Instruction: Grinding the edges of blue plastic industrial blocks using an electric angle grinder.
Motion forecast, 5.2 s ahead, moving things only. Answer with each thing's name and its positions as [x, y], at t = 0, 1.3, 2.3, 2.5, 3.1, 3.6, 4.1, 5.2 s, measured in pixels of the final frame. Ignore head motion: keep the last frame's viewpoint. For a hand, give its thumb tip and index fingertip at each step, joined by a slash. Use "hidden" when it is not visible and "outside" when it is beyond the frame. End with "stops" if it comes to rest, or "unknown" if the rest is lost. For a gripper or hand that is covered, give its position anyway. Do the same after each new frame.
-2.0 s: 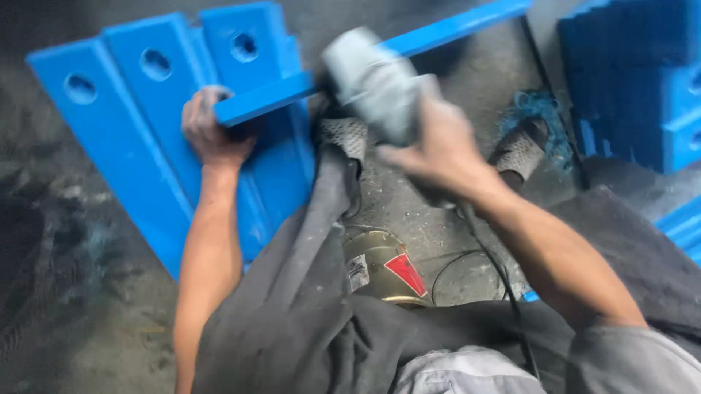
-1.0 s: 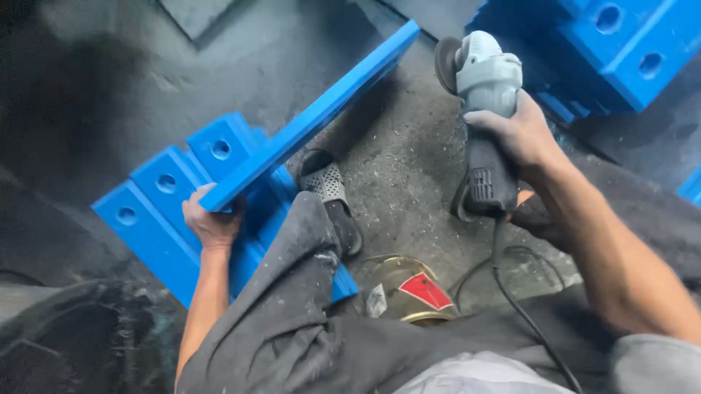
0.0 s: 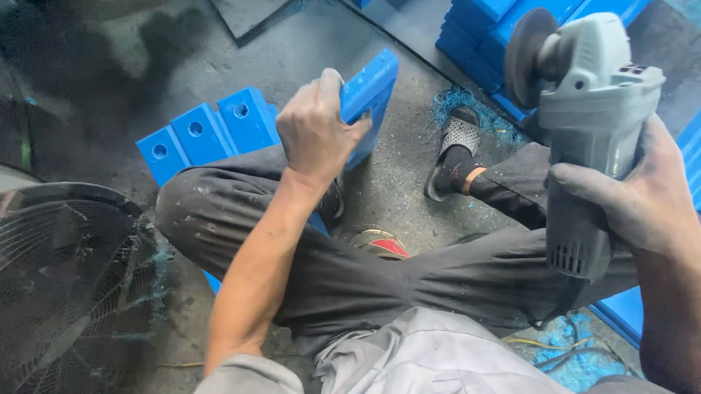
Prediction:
grey electric angle grinder: [588, 142] [517, 65] [459, 97] [447, 106] [429, 91] [457, 96] [443, 123] [533, 89]
long blue plastic block: [367, 107] [365, 100] [353, 113] [341, 130] [354, 120] [350, 116] [336, 130] [369, 104]
left hand: [367, 116]/[339, 97] [360, 118]/[349, 97] [362, 121]/[347, 100] [371, 124]/[348, 105] [361, 122]/[345, 99] [361, 118]/[348, 95] [374, 124]/[349, 100] [366, 127]/[354, 101]
right hand: [558, 175]/[595, 110] [492, 116]/[499, 31] [446, 151]/[460, 74] [461, 162]/[469, 78] [421, 148]/[423, 62] [440, 153]/[441, 61] [460, 181]/[461, 87] [490, 134]/[495, 61]

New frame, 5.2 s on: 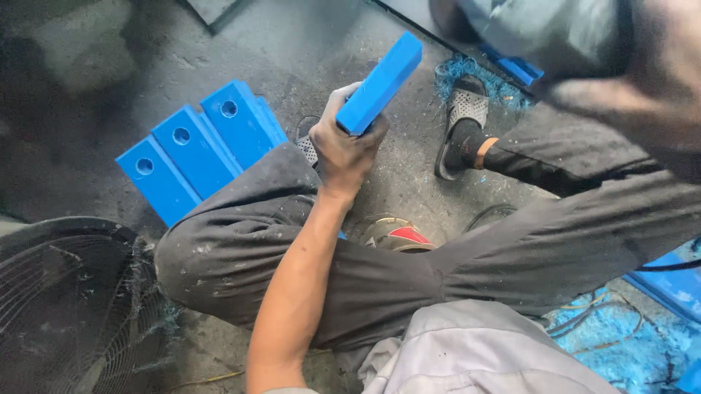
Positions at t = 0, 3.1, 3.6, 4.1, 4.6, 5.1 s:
grey electric angle grinder: [592, 44] hidden hidden [683, 85] [590, 87] [478, 85]
long blue plastic block: [379, 83] [406, 93] [351, 80] [323, 73] [339, 82] [323, 93]
left hand: [378, 110]/[362, 81] [406, 116]/[360, 78] unknown

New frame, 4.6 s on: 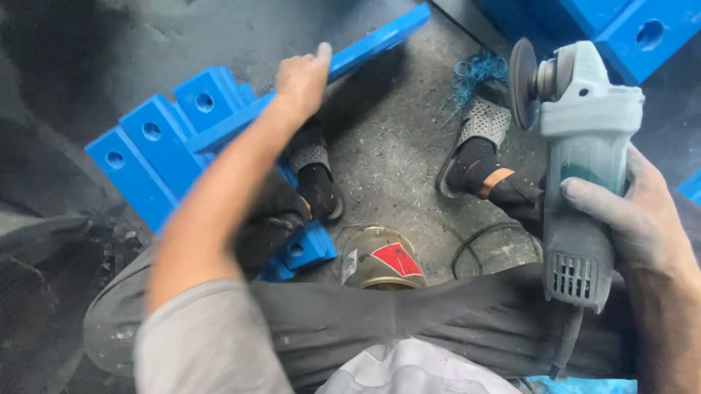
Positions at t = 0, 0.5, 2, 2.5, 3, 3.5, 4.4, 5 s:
grey electric angle grinder: [586, 170] [466, 131] [237, 174] [258, 160] [364, 109] [263, 156] [266, 148] [353, 115]
long blue plastic block: [318, 77] [294, 97] [277, 122] [281, 126] [282, 114] [274, 113] [300, 103] [280, 116]
left hand: [313, 67]/[315, 56] [227, 160]/[203, 144] [243, 168]/[210, 158] [243, 168]/[213, 162] [232, 164]/[204, 157] [224, 158]/[205, 159] [249, 169]/[217, 159] [226, 163]/[210, 165]
right hand: [571, 185]/[576, 138] [453, 158]/[459, 120] [245, 203]/[235, 154] [262, 188]/[258, 143] [356, 138]/[372, 97] [276, 182]/[271, 135] [268, 180]/[267, 134] [348, 138]/[360, 97]

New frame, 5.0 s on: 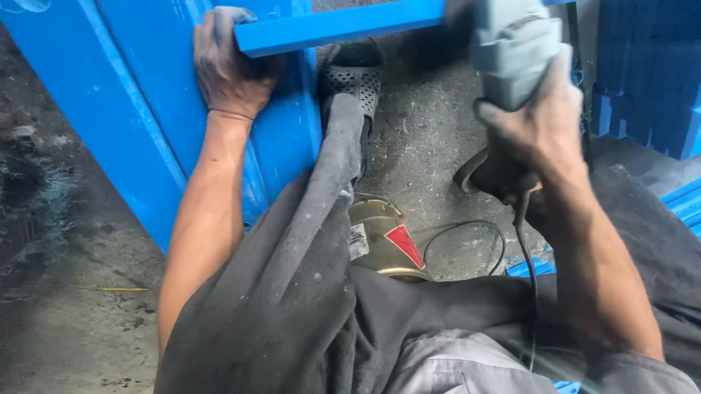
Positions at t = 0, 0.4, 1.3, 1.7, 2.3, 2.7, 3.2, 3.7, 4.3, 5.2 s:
grey electric angle grinder: [512, 82] [590, 69] [592, 60] [439, 58] [599, 65] [523, 69] [583, 71] [554, 72] [531, 53] [585, 102]
long blue plastic block: [411, 15] [384, 11] [378, 10] [356, 14] [382, 8] [378, 0] [381, 7] outside outside [405, 1]
left hand: [282, 38]/[251, 26] [275, 23]/[248, 15] [266, 25]/[243, 17] [258, 22]/[238, 15] [267, 19]/[238, 14] [263, 10]/[234, 6] [268, 14]/[236, 8] [264, 8]/[236, 0] outside [270, 11]/outside
right hand: [483, 106]/[538, 67] [558, 77]/[618, 53] [561, 62]/[615, 47] [417, 99]/[474, 41] [574, 67]/[630, 44] [488, 86]/[546, 58] [544, 74]/[606, 53] [517, 70]/[580, 48] [502, 73]/[569, 48] [567, 95]/[601, 84]

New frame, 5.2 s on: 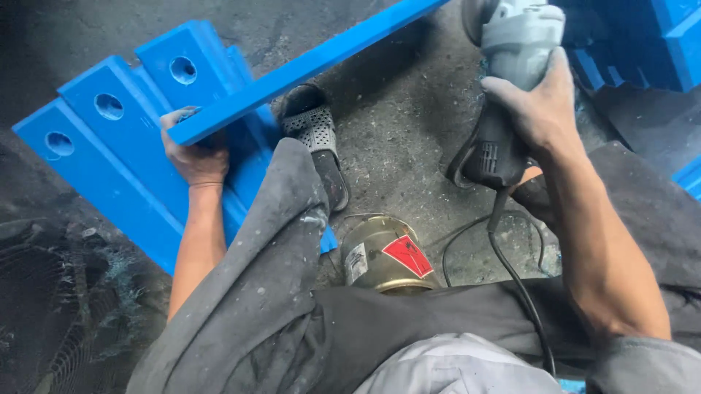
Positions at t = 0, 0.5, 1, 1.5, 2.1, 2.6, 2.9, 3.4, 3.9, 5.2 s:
grey electric angle grinder: [513, 79] [515, 67] [553, 56] [563, 48] [561, 115] [509, 112] [480, 102] [483, 137] [520, 160] [451, 154]
long blue plastic block: [318, 61] [318, 57] [306, 57] [305, 63] [336, 39] [348, 79] [338, 80] [345, 72] [340, 79] hidden
left hand: [215, 117]/[197, 117] [218, 116]/[196, 117] [209, 111]/[187, 114] [204, 111]/[184, 116] [202, 85]/[162, 68] [190, 84]/[185, 66] [174, 87]/[166, 68] [208, 89]/[208, 30] [230, 71]/[208, 50] unknown
right hand: [486, 81]/[525, 54] [513, 67]/[500, 64] [558, 37]/[525, 39] [558, 26]/[531, 32] [559, 122]/[537, 98] [511, 100]/[494, 96] [475, 92]/[464, 93] [478, 140]/[462, 120] [506, 174]/[499, 129] [436, 169]/[442, 126]

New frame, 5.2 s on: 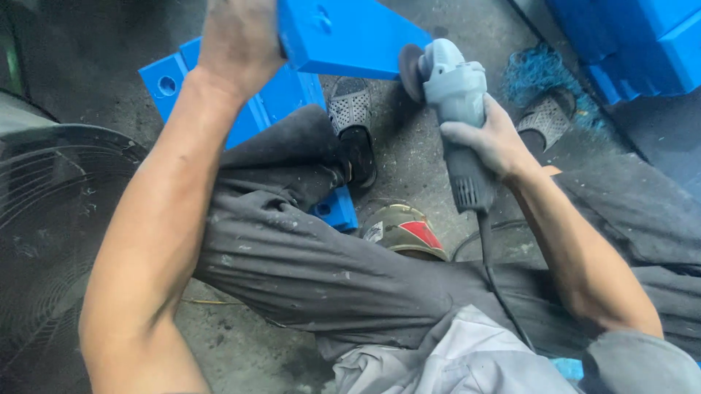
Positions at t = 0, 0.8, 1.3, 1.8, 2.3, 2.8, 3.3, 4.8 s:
grey electric angle grinder: [460, 123] [580, 121] [628, 207] [645, 243] [627, 237] [610, 246] [595, 249] [625, 252]
long blue plastic block: hidden [389, 106] [384, 165] [384, 162] [372, 172] [363, 154] [365, 153] [454, 197]
right hand: [444, 131]/[454, 102] [563, 127]/[573, 93] [621, 226]/[610, 195] [640, 256]/[631, 206] [618, 248]/[618, 206] [600, 256]/[600, 207] [588, 256]/[590, 211] [613, 267]/[610, 213]

